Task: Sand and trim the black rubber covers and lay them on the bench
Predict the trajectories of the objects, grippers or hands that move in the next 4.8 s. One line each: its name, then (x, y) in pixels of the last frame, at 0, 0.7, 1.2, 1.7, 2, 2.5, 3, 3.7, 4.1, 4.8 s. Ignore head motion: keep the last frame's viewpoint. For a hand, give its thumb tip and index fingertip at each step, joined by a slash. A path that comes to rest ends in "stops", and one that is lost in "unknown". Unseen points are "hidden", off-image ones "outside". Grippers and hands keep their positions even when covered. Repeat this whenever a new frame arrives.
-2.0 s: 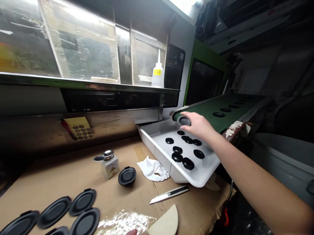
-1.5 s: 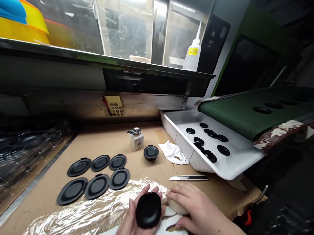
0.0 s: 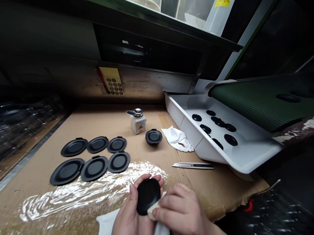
black rubber cover: (148, 196) (143, 205) (145, 201) (148, 199) (146, 203) (146, 203) (145, 205) (146, 204) (146, 205) (144, 201)
cream half-round sanding pad: (156, 209) (144, 185) (150, 191) (157, 188) (148, 190) (174, 164) (181, 189) (177, 171) (158, 188) (187, 191)
silver utility knife: (193, 166) (193, 166) (193, 166) (193, 166) (193, 166) (193, 166) (193, 166) (193, 166) (193, 166) (179, 168)
left hand: (134, 184)/(147, 177) (133, 183)/(148, 180) (132, 183)/(146, 174) (135, 182)/(151, 177) (134, 184)/(149, 177) (137, 185)/(148, 174) (138, 188)/(146, 175) (134, 185)/(150, 177) (136, 183)/(149, 176) (136, 185)/(145, 179)
right hand: (157, 214)/(152, 213) (147, 191)/(140, 190) (156, 195)/(150, 185) (163, 197)/(157, 191) (154, 199)/(147, 190) (172, 167)/(168, 162) (185, 168)/(179, 166) (183, 179)/(173, 169) (161, 191)/(152, 185) (184, 167)/(179, 165)

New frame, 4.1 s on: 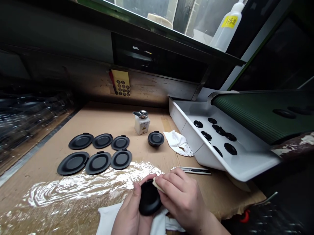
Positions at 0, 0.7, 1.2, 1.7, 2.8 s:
black rubber cover: (149, 198) (147, 196) (143, 194) stops
cream half-round sanding pad: (159, 185) (186, 191) stops
silver utility knife: (193, 170) (179, 170) (153, 188) (145, 187) (143, 191)
left hand: (139, 178)/(152, 174) (139, 181)/(148, 176) (139, 184)/(143, 173) (137, 187)/(139, 174) (137, 184)/(140, 174)
right hand: (162, 189)/(154, 182) (184, 170)/(179, 167) (161, 194)/(155, 181) (154, 194)/(148, 183) (153, 198)/(146, 186)

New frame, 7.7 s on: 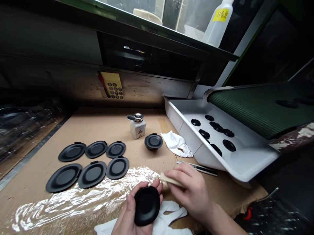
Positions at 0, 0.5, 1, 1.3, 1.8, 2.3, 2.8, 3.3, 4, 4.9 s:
cream half-round sanding pad: (172, 181) (157, 192) (165, 204) (171, 182) (145, 224) (139, 204) (164, 202) (143, 220) (138, 199) (163, 194)
left hand: (134, 190)/(145, 184) (132, 189)/(143, 183) (130, 189)/(143, 183) (134, 190)/(144, 183) (134, 189)/(146, 182) (130, 191)/(145, 185) (127, 190)/(146, 178) (129, 190)/(147, 184) (128, 191)/(147, 184) (134, 191)/(150, 182)
right hand: (169, 185)/(161, 180) (161, 194)/(154, 190) (166, 205)/(157, 200) (168, 188)/(161, 178) (154, 224)/(148, 225) (145, 203)/(137, 204) (165, 207)/(157, 204) (150, 223)/(145, 216) (145, 205)/(138, 197) (171, 193)/(163, 193)

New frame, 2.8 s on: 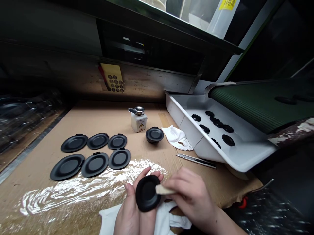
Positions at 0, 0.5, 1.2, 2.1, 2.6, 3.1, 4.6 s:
cream half-round sanding pad: (165, 190) (145, 205) (141, 186) (165, 182) (153, 184) (155, 188) (168, 163)
left hand: (130, 179)/(148, 168) (131, 179)/(149, 174) (130, 180)/(148, 173) (136, 180)/(151, 172) (138, 176)/(153, 172) (129, 180)/(148, 172) (132, 178)/(150, 173)
right hand: (166, 194)/(159, 191) (152, 208)/(147, 202) (148, 192)/(140, 185) (172, 181)/(164, 182) (162, 185)/(157, 186) (165, 190)/(159, 182) (175, 168)/(168, 163)

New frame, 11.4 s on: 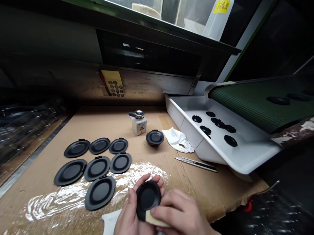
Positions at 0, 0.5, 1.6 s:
cream half-round sanding pad: (157, 219) (187, 178) (162, 203)
right hand: (160, 226)/(153, 213) (191, 180)/(185, 173) (169, 209)/(160, 199)

